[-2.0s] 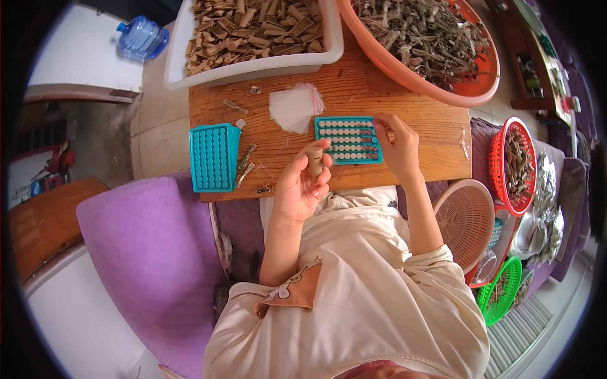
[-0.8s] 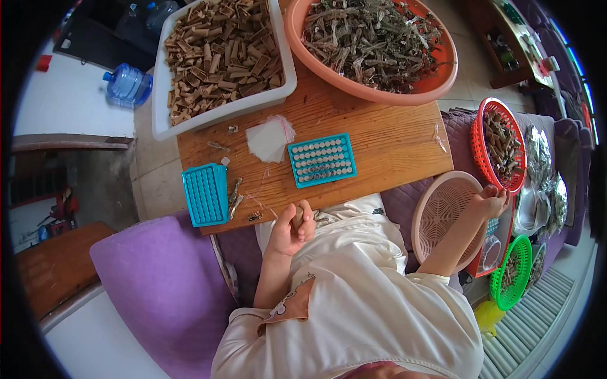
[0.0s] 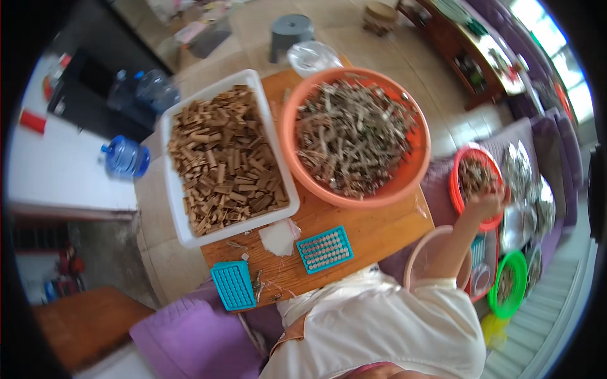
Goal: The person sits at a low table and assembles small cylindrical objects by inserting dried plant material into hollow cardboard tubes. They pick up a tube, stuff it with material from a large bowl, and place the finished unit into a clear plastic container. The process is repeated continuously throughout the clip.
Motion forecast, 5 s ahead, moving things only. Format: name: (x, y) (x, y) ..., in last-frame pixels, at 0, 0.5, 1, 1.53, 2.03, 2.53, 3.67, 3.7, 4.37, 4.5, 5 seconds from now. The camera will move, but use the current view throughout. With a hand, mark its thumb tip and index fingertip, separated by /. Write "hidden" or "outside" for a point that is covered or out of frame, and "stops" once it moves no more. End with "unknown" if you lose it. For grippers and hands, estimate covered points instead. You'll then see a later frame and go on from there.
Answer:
clear round plastic container: (481, 279) (481, 279) (481, 268) (478, 226) (378, 227) (375, 231) stops
brown cork-shaped tube: hidden hidden hidden hidden hidden hidden (332, 286) (333, 286) (340, 285) (340, 283) (345, 277)
left hand: (274, 308)/(280, 315) (248, 277)/(252, 286) (284, 290)/(286, 300) (314, 303)/(318, 311) (333, 308)/(337, 316) (335, 325)/(338, 332) (315, 289)/(326, 266) (319, 291)/(330, 267) (336, 286)/(344, 269) (336, 282)/(344, 267) (342, 279)/(350, 266)
right hand: (501, 187)/(505, 187) (499, 307)/(500, 308) (474, 268)/(471, 269) (484, 248)/(481, 244) (395, 231)/(396, 225) (383, 204)/(376, 197) (347, 278)/(341, 279) (345, 281)/(339, 282) (350, 283)/(349, 282) (350, 281)/(350, 280) (352, 277)/(352, 274)

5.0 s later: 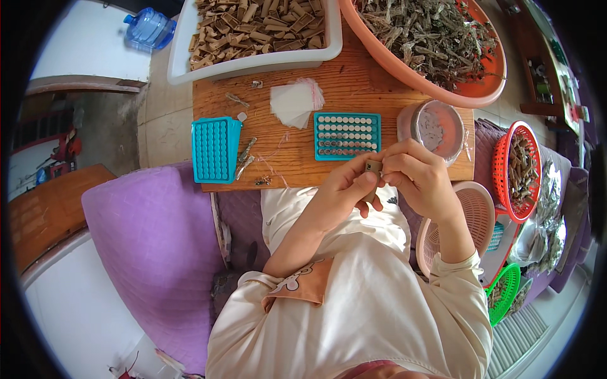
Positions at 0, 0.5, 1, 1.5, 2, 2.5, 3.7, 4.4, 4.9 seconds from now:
brown cork-shaped tube: (373, 174) (418, 196) (450, 221) stops
brown half-tube casing: hidden hidden hidden hidden outside (281, 3) hidden (178, 140) (291, 211)
silver wire light bundle: hidden hidden hidden hidden hidden hidden hidden (342, 65) (331, 202)
left hand: (374, 170)/(385, 163) (406, 173)/(399, 136) (298, 18)/(289, 9) (299, 22)/(301, 17) (288, 4)/outside (280, 7)/(284, 3) outside (160, 148)/(184, 119) (323, 212)/(311, 184)
right hand: (386, 176)/(389, 170) (432, 204)/(439, 193) (461, 206)/(462, 196) (495, 28)/(497, 23) (512, 6)/(513, 6) unknown

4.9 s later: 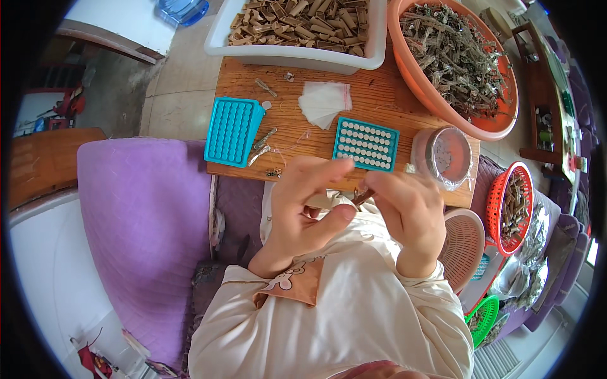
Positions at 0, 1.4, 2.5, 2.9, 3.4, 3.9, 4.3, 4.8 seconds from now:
brown half-tube casing: (322, 200) (331, 165) (332, 157) (340, 159) (337, 174) (345, 178) (351, 181) (357, 189)
silver wire light bundle: (363, 197) (368, 175) (353, 171) (350, 171) hidden hidden hidden hidden
left hand: (354, 205)/(349, 176) (322, 170)/(341, 145) (320, 155)/(327, 133) (337, 162)/(338, 140) (336, 171)/(338, 154) unknown
right hand: (379, 190)/(373, 173) (365, 184)/(377, 176) (356, 178)/(359, 155) (354, 173)/(364, 145) (369, 172)/(374, 153) (394, 158)/(395, 145) (361, 182)/(365, 175) (365, 186)/(370, 179)

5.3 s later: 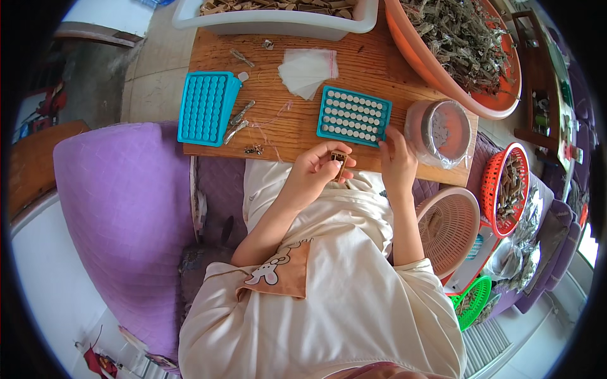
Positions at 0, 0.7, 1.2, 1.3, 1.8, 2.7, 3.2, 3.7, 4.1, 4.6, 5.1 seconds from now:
brown half-tube casing: (338, 164) (345, 165) (339, 165) (336, 165) (341, 163) (345, 167) (336, 157) (321, 144) (316, 142) (318, 141) (310, 138)
brown half-tube cover: hidden hidden hidden hidden hidden hidden hidden hidden hidden outside (341, 131)
left hand: (337, 161)/(348, 150) (346, 167)/(353, 150) (340, 162)/(350, 153) (337, 161)/(348, 154) (343, 159)/(352, 149) (346, 170)/(352, 155) (345, 161)/(351, 148) (322, 140)/(329, 126) (317, 136)/(324, 124) (319, 140)/(323, 119) (303, 146)/(301, 113)
right hand: (386, 142)/(390, 130) (363, 163)/(366, 158) (367, 159)/(368, 151) (375, 146)/(382, 136) (374, 149)/(379, 142) (354, 166)/(355, 158) (348, 153)/(338, 129) outside outside outside (337, 151)/(342, 123)

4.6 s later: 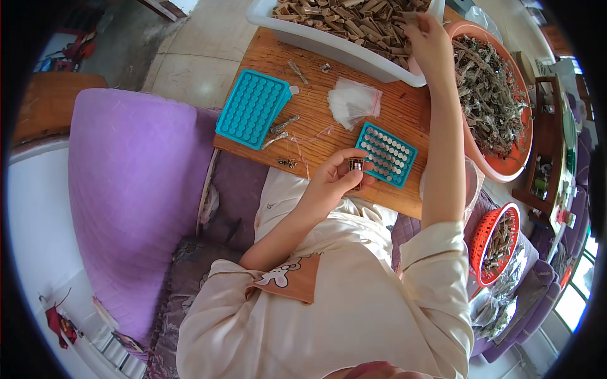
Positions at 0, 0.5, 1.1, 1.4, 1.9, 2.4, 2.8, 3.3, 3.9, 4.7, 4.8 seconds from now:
brown half-tube casing: (356, 171) (357, 168) (371, 177) (371, 186) (370, 184) (360, 173) (357, 169) (357, 170) (361, 171) (378, 181) (379, 181)
brown half-tube cover: (411, 19) (383, 169) (380, 180) (371, 182) (372, 182) (363, 172) (359, 169) (359, 170) (362, 171) (380, 182) (381, 182)
small clear plastic tab: hidden hidden hidden hidden hidden hidden hidden (465, 177) (467, 180) (393, 175) (394, 176)
left hand: (358, 170)/(363, 152) (351, 173)/(353, 143) (373, 190)/(375, 160) (379, 199)/(380, 169) (367, 189)/(378, 169) (353, 166)/(368, 153) (346, 155)/(367, 151) (347, 156)/(366, 153) (349, 157)/(370, 155) (365, 163)/(386, 170) (367, 163)/(387, 170)
right hand: (409, 27)/(414, 16) (373, 184)/(385, 162) (368, 193)/(381, 179) (363, 196)/(375, 181) (377, 203)/(382, 191) (445, 174)/(447, 174) (452, 176)/(453, 173) (466, 181)/(461, 178) (467, 188)/(467, 181) (397, 177)/(404, 167) (396, 180)/(404, 172)

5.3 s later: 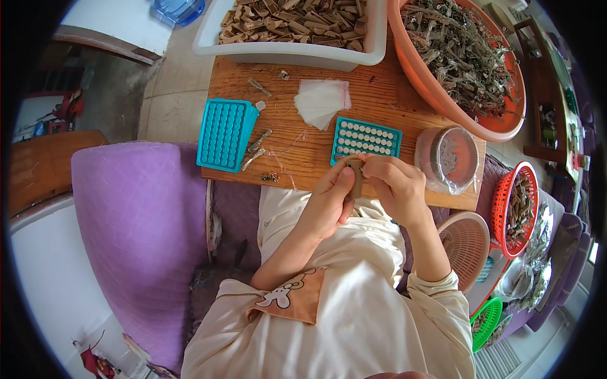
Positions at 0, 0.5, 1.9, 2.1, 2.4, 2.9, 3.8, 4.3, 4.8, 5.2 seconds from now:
brown half-tube casing: (355, 177) (367, 171) (442, 210) (467, 252) (451, 255) (459, 249) stops
brown half-tube cover: (357, 177) (369, 170) (442, 210) (467, 252) (451, 255) (459, 249) stops
brown half-tube casing: hidden hidden hidden hidden hidden hidden (287, 172) (299, 181) (330, 172) (312, 186)
silver wire light bundle: hidden hidden hidden hidden hidden hidden (503, 27) (497, 21) (489, 26) (479, 32)
left hand: (346, 164)/(367, 160) (371, 178)/(375, 162) (401, 156)/(376, 136) (341, 29)/(326, 34) outside outside (275, 154)/(291, 159) (291, 162)/(307, 167) (317, 155)/(332, 162) (306, 168)/(319, 173)
right hand: (370, 174)/(369, 169) (381, 185)/(394, 163) (438, 220)/(442, 197) (468, 243)/(475, 226) (449, 260)/(455, 247) (506, 197)/(509, 185) (510, 24)/(512, 26) (509, 6)/(512, 2) unknown

